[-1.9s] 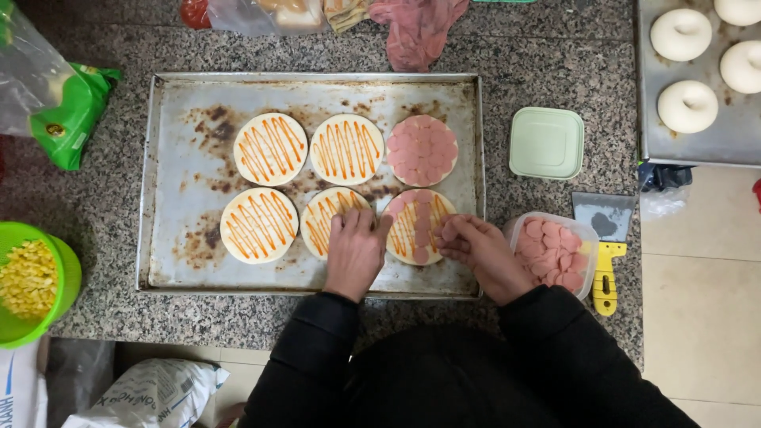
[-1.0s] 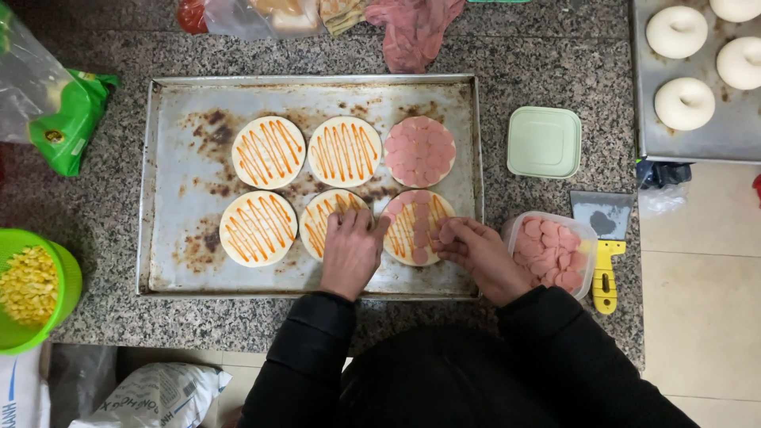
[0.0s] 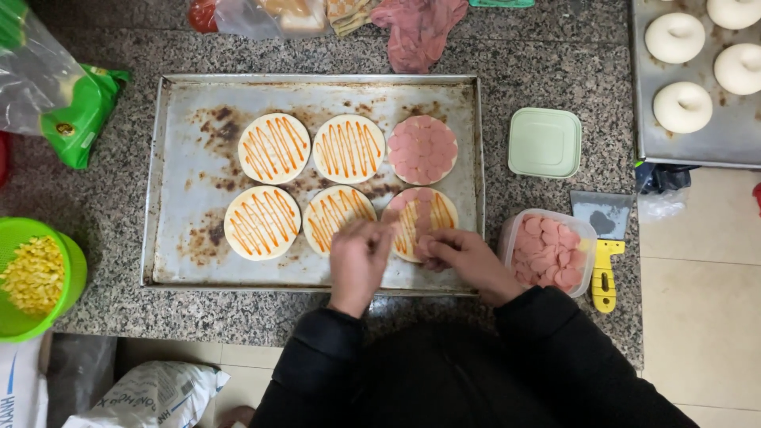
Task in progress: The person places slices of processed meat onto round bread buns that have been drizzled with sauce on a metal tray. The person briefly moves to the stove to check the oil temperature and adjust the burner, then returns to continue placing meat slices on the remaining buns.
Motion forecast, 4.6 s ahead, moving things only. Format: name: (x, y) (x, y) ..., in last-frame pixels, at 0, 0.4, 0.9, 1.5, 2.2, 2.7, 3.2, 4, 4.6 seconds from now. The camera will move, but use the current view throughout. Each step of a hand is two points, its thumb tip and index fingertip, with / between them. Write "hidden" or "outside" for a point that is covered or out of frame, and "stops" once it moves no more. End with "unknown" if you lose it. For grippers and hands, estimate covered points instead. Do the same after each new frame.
left hand: (391, 234)/(391, 236) (390, 231)/(385, 231) (388, 229)/(378, 230) (402, 240)/(400, 239) (395, 241)/(385, 246) (421, 252)/(413, 252) (411, 258)/(402, 262) (408, 251)/(398, 260) (396, 252)/(392, 253)
right hand: (428, 244)/(419, 240) (433, 236)/(425, 234) (435, 232)/(426, 233) (428, 250)/(418, 239) (432, 245)/(426, 235) (432, 241)/(420, 242) (448, 229)/(433, 232) stops

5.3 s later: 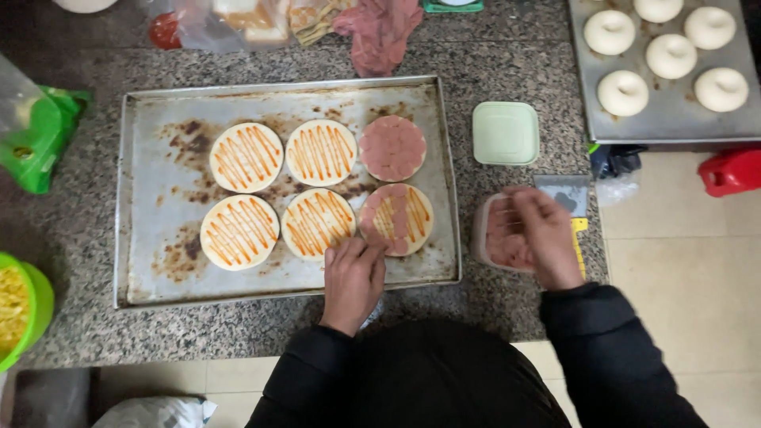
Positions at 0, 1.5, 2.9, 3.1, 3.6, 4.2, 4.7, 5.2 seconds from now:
handful of pink meat slices: hidden (524, 221) (475, 228) (442, 232) (432, 231) (434, 235) (488, 225) (556, 235)
left hand: (382, 254)/(387, 251) (452, 297)/(451, 288) (455, 242)/(456, 229) (423, 235)/(418, 225) (412, 223)/(408, 210) (419, 248)/(418, 239) (413, 228)/(411, 228) (502, 243)/(499, 237)
right hand: (518, 195)/(507, 194) (532, 213)/(528, 216) (474, 208)/(462, 216) (442, 210)/(420, 207) (426, 195)/(418, 229) (425, 206)/(409, 222) (497, 188)/(484, 195) (562, 194)/(540, 202)

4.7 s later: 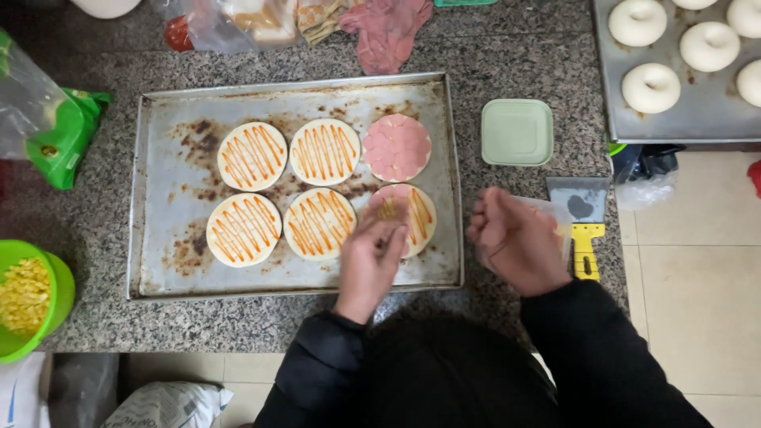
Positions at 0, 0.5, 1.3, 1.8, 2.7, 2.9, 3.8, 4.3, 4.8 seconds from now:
handful of pink meat slices: (489, 229) (560, 244) (443, 240) (428, 227) (430, 224) (429, 225) (436, 230) (432, 225) (425, 233)
left hand: (407, 231)/(406, 231) (502, 250)/(499, 243) (431, 245)/(431, 240) (389, 224)/(385, 222) (386, 206)/(378, 209) (386, 205)/(377, 209) (377, 220)/(373, 222) (390, 220)/(382, 224) (394, 219)/(382, 222)
right hand: (499, 191)/(485, 198) (567, 200)/(543, 207) (442, 224)/(433, 226) (429, 212)/(423, 217) (430, 208)/(424, 211) (429, 207)/(421, 212) (433, 211)/(427, 218) (430, 215)/(427, 213) (420, 222)/(416, 222)

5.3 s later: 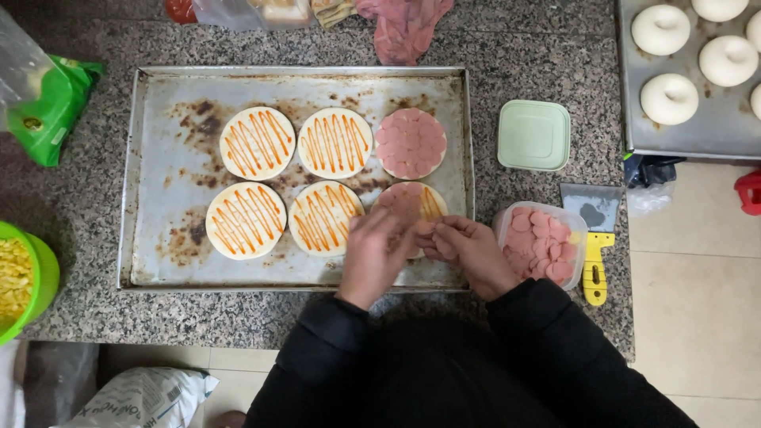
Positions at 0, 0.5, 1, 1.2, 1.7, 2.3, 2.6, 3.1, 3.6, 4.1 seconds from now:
left hand: (411, 231)/(405, 230) (403, 235)/(395, 240) (401, 224)/(391, 223) (421, 232)/(412, 229) (392, 214)/(388, 215) (414, 221)/(406, 218) (428, 234)/(424, 225) (425, 236)/(418, 226) (403, 231)/(396, 235) (389, 225)/(382, 229)

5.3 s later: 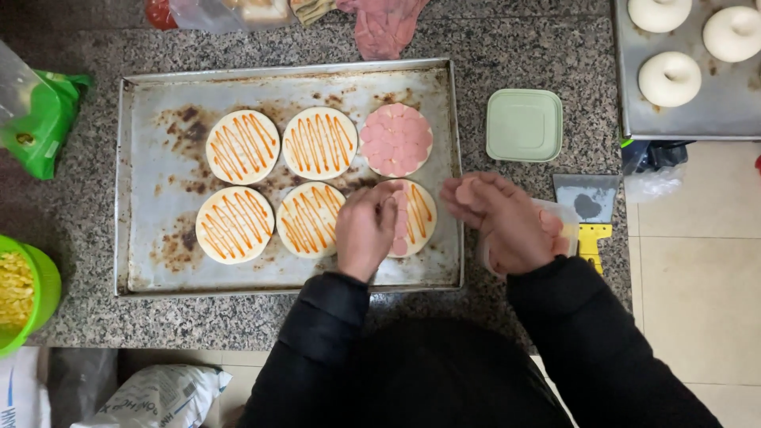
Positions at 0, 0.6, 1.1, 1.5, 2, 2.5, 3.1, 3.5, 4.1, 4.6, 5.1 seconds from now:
handful of pink meat slices: (468, 195) (467, 185) (453, 196) (443, 202) (437, 205) (434, 210) (473, 178) (470, 181) (443, 205) hidden hidden
left hand: (396, 199)/(399, 194) (411, 192)/(403, 188) (436, 197)/(430, 193) (435, 199)/(428, 196) (430, 198)/(430, 194) (423, 199)/(424, 203) (426, 206)/(420, 208) (419, 201)/(411, 206) (431, 202)/(428, 202) (416, 215)/(407, 219) (426, 216)/(416, 220)
right hand: (469, 181)/(456, 182) (468, 175)/(459, 166) (465, 178)/(444, 175) (439, 198)/(432, 181) (443, 192)/(429, 197) (428, 200)/(421, 203) (480, 168)/(471, 169) (475, 173)/(464, 173) (445, 205)/(435, 196) (469, 187)/(460, 180) (472, 187)/(461, 182)

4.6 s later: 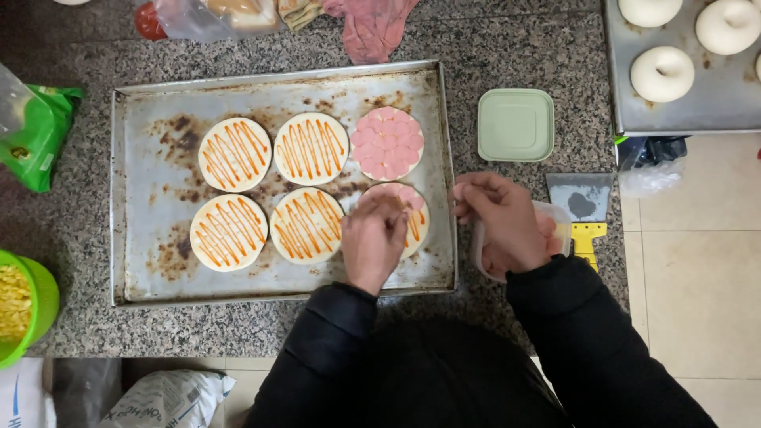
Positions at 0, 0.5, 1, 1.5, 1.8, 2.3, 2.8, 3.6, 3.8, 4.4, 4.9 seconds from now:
left hand: (410, 217)/(402, 221) (422, 217)/(412, 221) (417, 214)/(412, 213) (415, 223)/(422, 214) (402, 235)/(404, 234) (476, 272)/(487, 258) outside outside outside outside outside
right hand: (463, 188)/(455, 181) (466, 188)/(456, 183) (474, 186)/(463, 182) (549, 192)/(532, 191) (595, 203)/(549, 206) (659, 275)/(618, 258) outside outside outside outside outside

